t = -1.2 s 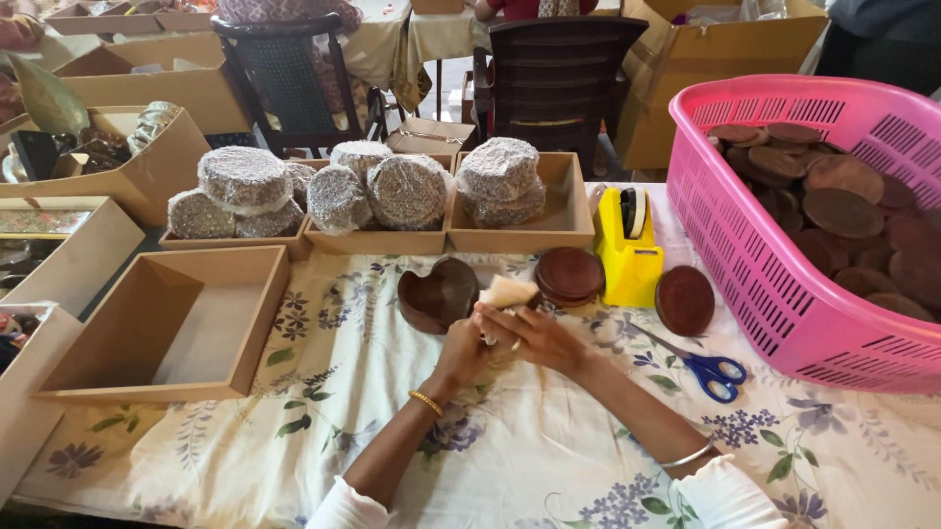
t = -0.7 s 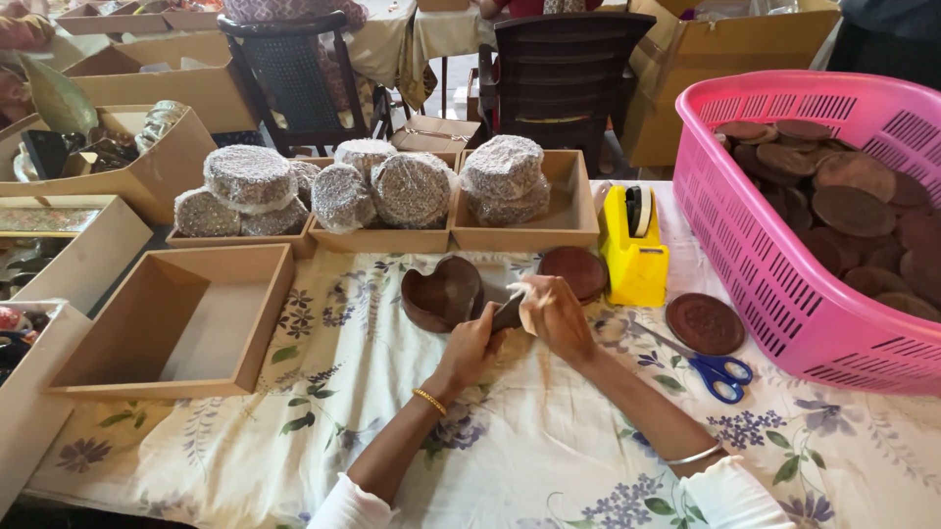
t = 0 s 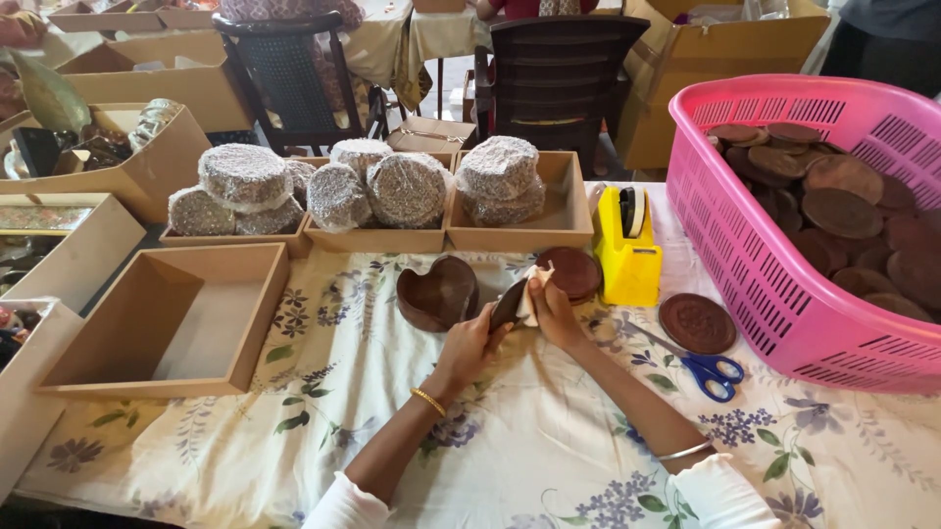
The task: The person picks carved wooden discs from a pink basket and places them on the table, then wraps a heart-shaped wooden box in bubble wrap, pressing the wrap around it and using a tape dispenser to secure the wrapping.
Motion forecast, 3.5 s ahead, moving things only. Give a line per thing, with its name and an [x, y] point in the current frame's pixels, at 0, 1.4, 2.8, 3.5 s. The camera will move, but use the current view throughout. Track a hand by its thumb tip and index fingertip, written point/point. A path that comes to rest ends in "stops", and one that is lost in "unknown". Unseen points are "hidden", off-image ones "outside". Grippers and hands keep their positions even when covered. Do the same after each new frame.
right hand: [532, 281]/[528, 289] [526, 295]/[514, 264] [531, 302]/[525, 265] [532, 285]/[518, 277]

